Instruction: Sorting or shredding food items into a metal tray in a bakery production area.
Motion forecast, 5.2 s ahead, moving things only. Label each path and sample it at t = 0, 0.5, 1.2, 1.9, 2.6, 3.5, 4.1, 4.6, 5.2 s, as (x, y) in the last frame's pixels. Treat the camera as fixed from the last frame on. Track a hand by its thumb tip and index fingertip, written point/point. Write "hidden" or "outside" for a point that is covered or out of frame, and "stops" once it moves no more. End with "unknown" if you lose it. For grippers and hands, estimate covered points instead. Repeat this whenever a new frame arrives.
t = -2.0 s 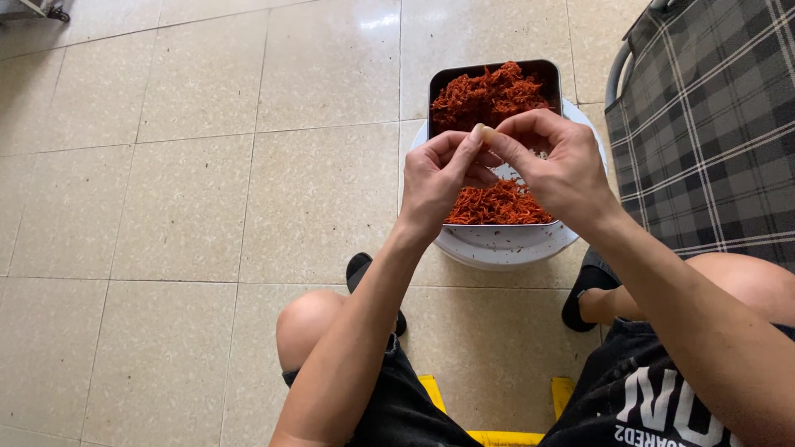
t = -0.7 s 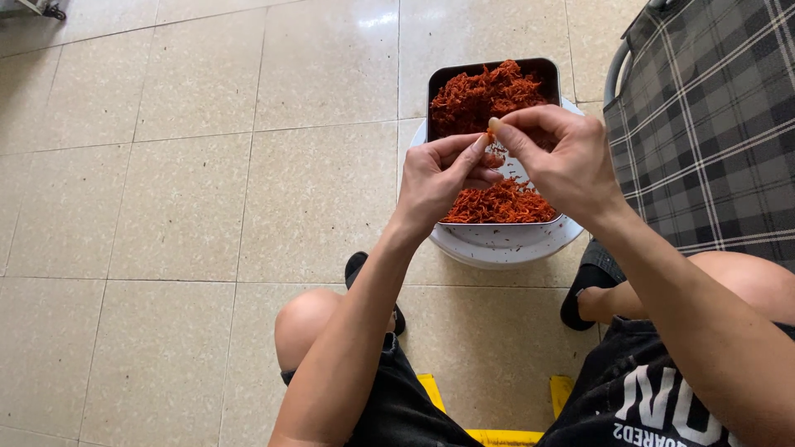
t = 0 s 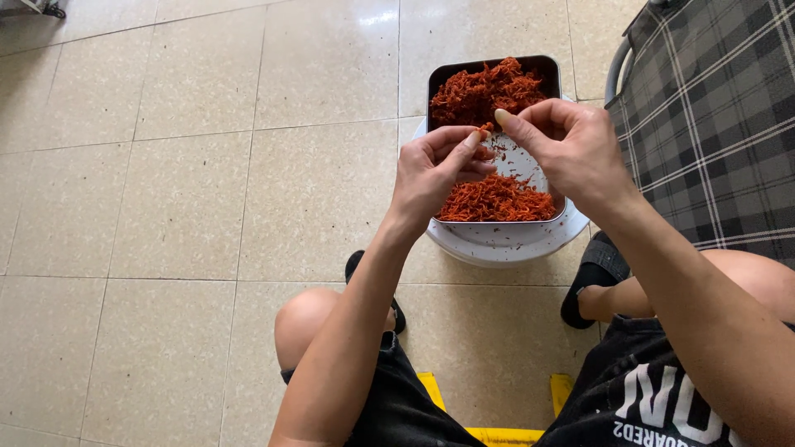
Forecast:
left hand: (474, 136)/(483, 131) (473, 141)/(483, 138) (467, 136)/(475, 132) (481, 146)/(491, 144) (469, 170)/(462, 177) (460, 175)/(460, 171) (454, 153)/(456, 156) stops
right hand: (507, 120)/(509, 132) (504, 126)/(505, 135) (504, 133)/(503, 139) (488, 142)/(492, 150) (499, 180)/(493, 168) (494, 194)/(477, 189) (492, 169)/(507, 149) (474, 180)/(482, 156) (484, 178)/(482, 170)

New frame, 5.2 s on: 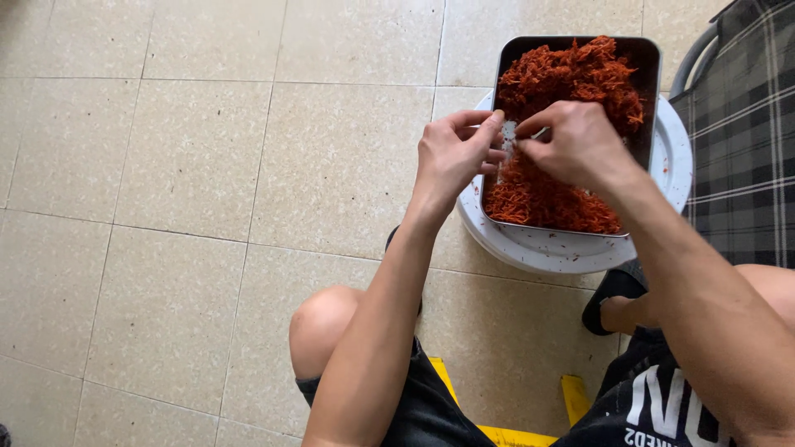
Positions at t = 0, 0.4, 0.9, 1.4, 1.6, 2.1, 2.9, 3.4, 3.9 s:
clump of red shredded food: hidden (512, 130) (494, 134) (501, 135) (499, 136) (515, 132) (538, 98) (517, 127) (498, 152)
left hand: (500, 115)/(497, 118) (496, 106)/(512, 125) (499, 95)/(524, 109) (513, 93)/(528, 108) (508, 107)/(519, 110) (514, 108)/(521, 115) (525, 92)/(528, 115) (525, 136)/(492, 159) (507, 92)/(543, 127)
right hand: (522, 145)/(520, 134) (520, 143)/(525, 130) (517, 142)/(520, 120) (528, 122)/(528, 118) (532, 111)/(534, 112) (539, 103)/(531, 114) (569, 65)/(566, 80) (548, 143)/(557, 141) (523, 145)/(522, 132)

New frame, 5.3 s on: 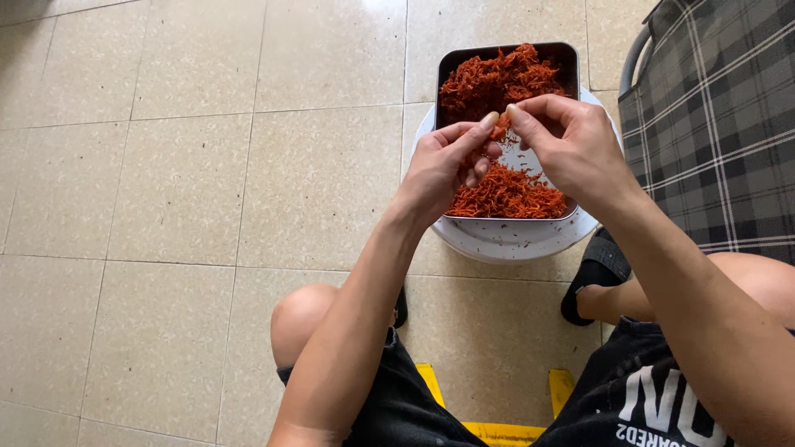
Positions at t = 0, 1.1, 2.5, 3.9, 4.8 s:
left hand: (485, 120)/(495, 134) (474, 117)/(488, 120) (493, 132)/(508, 137) (477, 122)/(493, 112) (501, 139)/(509, 139)
right hand: (511, 118)/(507, 118) (517, 117)/(508, 116) (512, 121)/(515, 126) (503, 132)/(500, 133) (508, 124)/(509, 135)

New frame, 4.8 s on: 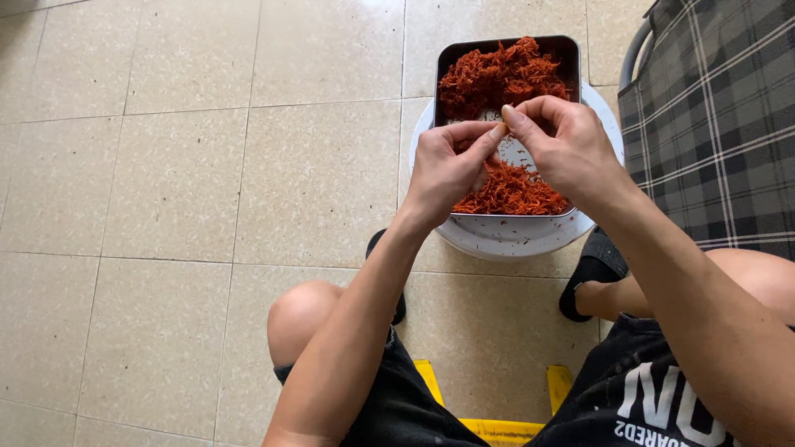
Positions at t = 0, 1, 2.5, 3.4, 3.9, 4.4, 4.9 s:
clump of red shredded food: (502, 132) (494, 118) (494, 127) (488, 130) hidden hidden hidden
left hand: (499, 131)/(506, 131) (481, 124)/(486, 121) (484, 128)/(488, 128) (480, 128)/(482, 125) (493, 147)/(478, 154) (495, 147)/(488, 160) (471, 117)/(493, 114)
right hand: (505, 115)/(506, 126) (528, 106)/(522, 104) (512, 121)/(510, 117) (522, 110)/(515, 125) (510, 158)/(521, 150) (517, 145)/(523, 142) (486, 144)/(490, 130)

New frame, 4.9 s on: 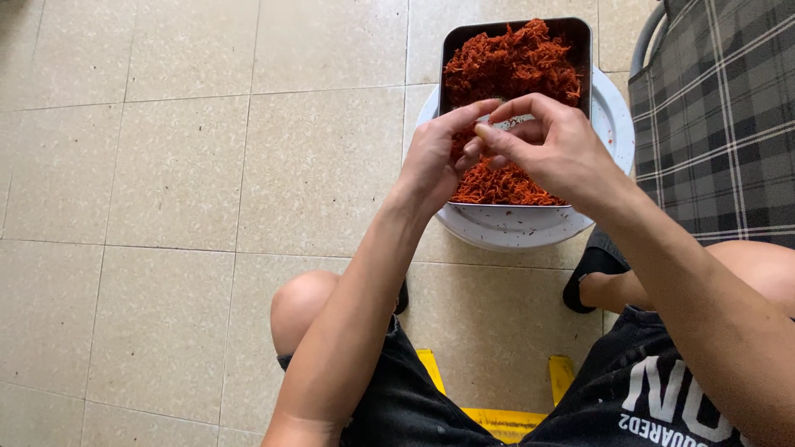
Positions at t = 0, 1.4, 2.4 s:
clump of red shredded food: (462, 144) (468, 138) (480, 139)
left hand: (472, 105)/(495, 102) (460, 100)/(474, 86) (486, 122)/(500, 112)
right hand: (488, 133)/(492, 119) (502, 113)/(509, 118) (517, 101)/(516, 116)

